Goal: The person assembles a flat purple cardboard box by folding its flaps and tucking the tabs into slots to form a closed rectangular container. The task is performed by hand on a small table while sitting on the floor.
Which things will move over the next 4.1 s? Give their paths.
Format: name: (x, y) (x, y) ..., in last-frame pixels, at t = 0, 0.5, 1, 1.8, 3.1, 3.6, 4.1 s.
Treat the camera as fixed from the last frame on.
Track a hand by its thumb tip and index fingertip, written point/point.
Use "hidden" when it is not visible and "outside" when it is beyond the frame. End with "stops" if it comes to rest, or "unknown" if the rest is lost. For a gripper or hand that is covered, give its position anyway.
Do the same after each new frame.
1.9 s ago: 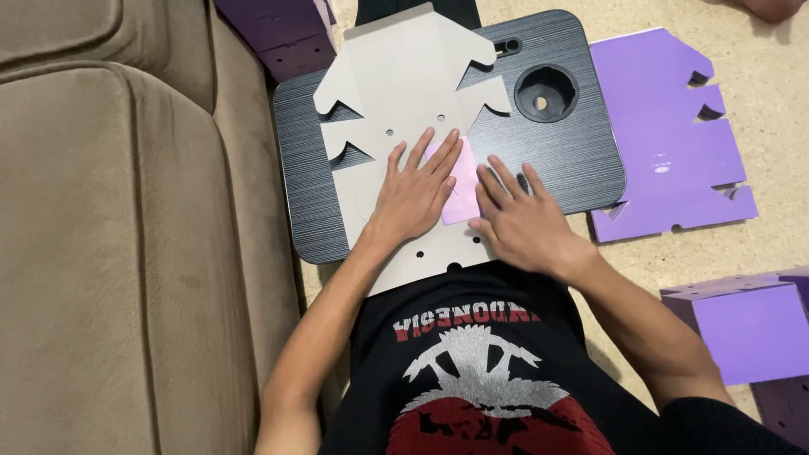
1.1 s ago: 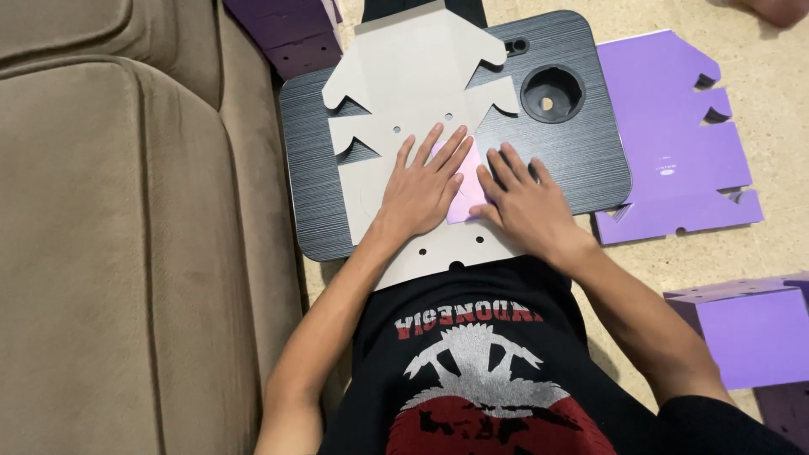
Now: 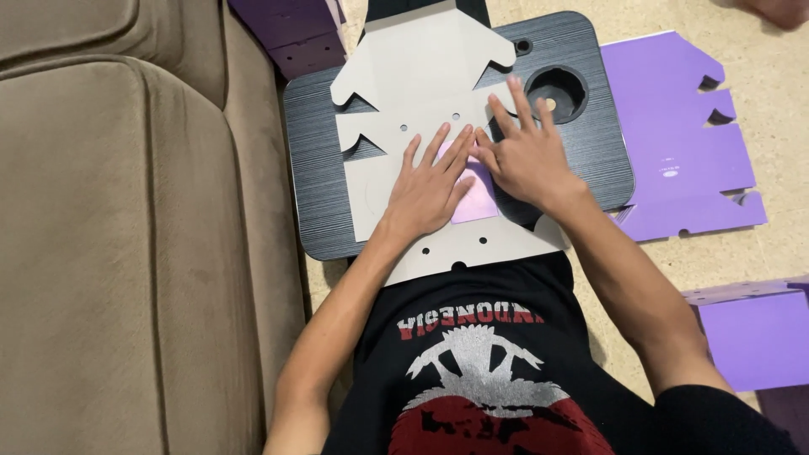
left hand: (475, 180)/(476, 136) (469, 172)/(474, 137) (470, 173)/(475, 136) (470, 175)/(474, 137) (423, 151)/(439, 109) (452, 162)/(459, 129) (466, 178)/(448, 118)
right hand: (472, 151)/(475, 141) (490, 229)/(493, 212) (489, 208)/(514, 230) (480, 164)/(478, 145) (468, 225)/(472, 157) (520, 193)/(510, 155) (447, 198)/(439, 154)

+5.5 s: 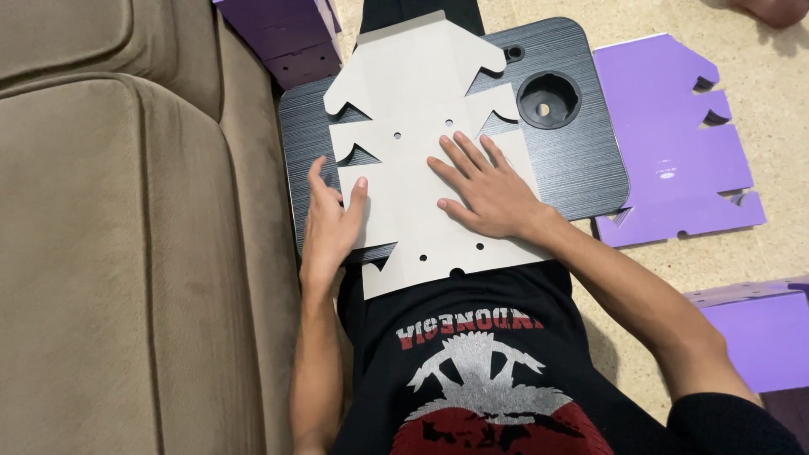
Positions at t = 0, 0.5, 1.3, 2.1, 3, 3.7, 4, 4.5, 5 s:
left hand: (360, 179)/(318, 161) (398, 196)/(402, 173) (411, 242)/(393, 186) (392, 165)/(356, 122) (412, 241)/(369, 152) (395, 168)/(343, 103) (401, 207)/(366, 139) (409, 244)/(377, 160) (395, 197)/(358, 108)
right hand: (438, 203)/(428, 163) (437, 200)/(428, 164) (431, 228)/(420, 181) (431, 216)/(420, 187) stops

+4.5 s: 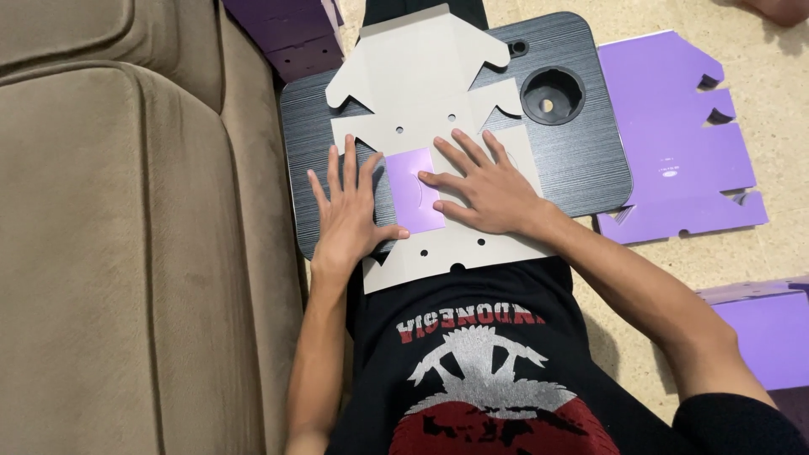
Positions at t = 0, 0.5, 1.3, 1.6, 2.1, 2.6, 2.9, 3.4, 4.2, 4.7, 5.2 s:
left hand: (410, 240)/(379, 155) (397, 193)/(361, 102) (404, 204)/(377, 124) (413, 244)/(386, 148) (401, 211)/(375, 103) (397, 162)/(359, 93) (405, 190)/(367, 117) (417, 234)/(376, 150) (400, 156)/(378, 113) (402, 198)/(369, 161) (406, 198)/(361, 131)

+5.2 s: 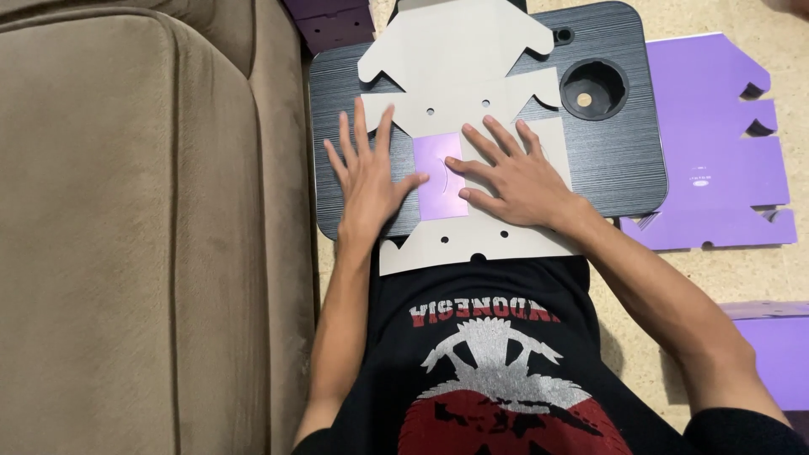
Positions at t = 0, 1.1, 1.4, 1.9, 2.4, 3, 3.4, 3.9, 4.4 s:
left hand: (429, 182)/(390, 108) (458, 230)/(451, 139) (475, 212)/(505, 172) (430, 206)/(424, 175) (476, 241)/(472, 192) (469, 185)/(464, 160) (477, 190)/(478, 144) (479, 189)/(482, 148) (466, 170)/(476, 153)
right hand: (459, 195)/(450, 169) (464, 185)/(455, 160) (480, 178)/(460, 147) (468, 184)/(456, 155) (488, 148)/(465, 157) (539, 120)/(517, 113) (483, 198)/(495, 168) (511, 215)/(502, 161) (483, 220)/(467, 144)

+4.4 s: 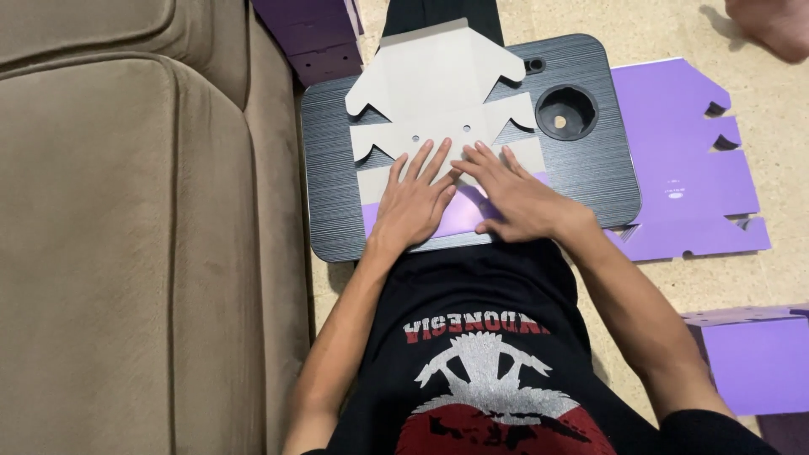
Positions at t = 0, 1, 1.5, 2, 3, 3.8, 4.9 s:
right hand: (473, 235)/(454, 164) (432, 239)/(430, 176) (438, 237)/(430, 178) (477, 231)/(472, 158) (450, 240)/(448, 159) (452, 237)/(437, 162) (489, 230)/(491, 149)

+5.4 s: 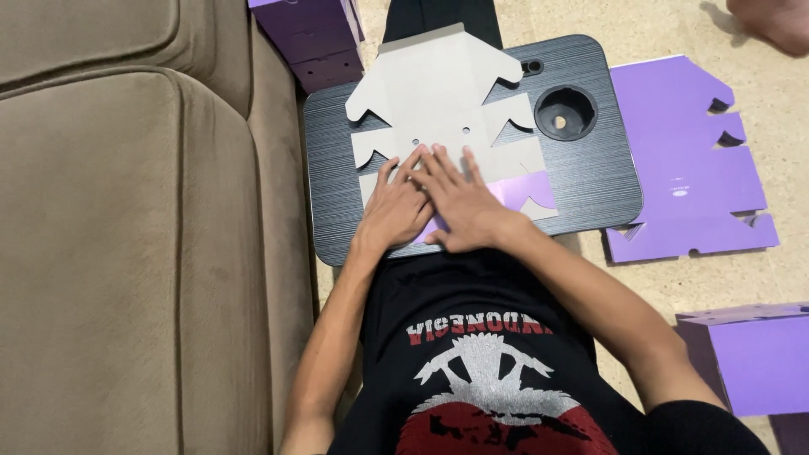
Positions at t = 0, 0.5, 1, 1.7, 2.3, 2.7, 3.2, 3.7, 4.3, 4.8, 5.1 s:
purple and white cardboard box blank: (444, 148) (445, 149) (444, 148) (444, 149) (445, 150) (469, 139) (520, 132) (515, 147) (517, 168) stops
left hand: (436, 202)/(443, 189) (441, 203)/(451, 183) (448, 200)/(463, 180) (434, 206)/(451, 173) (459, 253)/(462, 176) (464, 216)/(466, 179) (455, 217)/(462, 195) (426, 233)/(438, 234) (404, 222)/(398, 207) (398, 210)/(408, 196) (395, 212)/(403, 192)
right hand: (425, 243)/(409, 172) (418, 246)/(418, 179) (486, 232)/(494, 156) (409, 247)/(397, 179) (497, 233)/(515, 170) (531, 201)/(535, 192) (475, 231)/(470, 231) (437, 183)/(431, 169) (432, 215)/(430, 177) (429, 216)/(429, 178) (425, 224)/(425, 180)

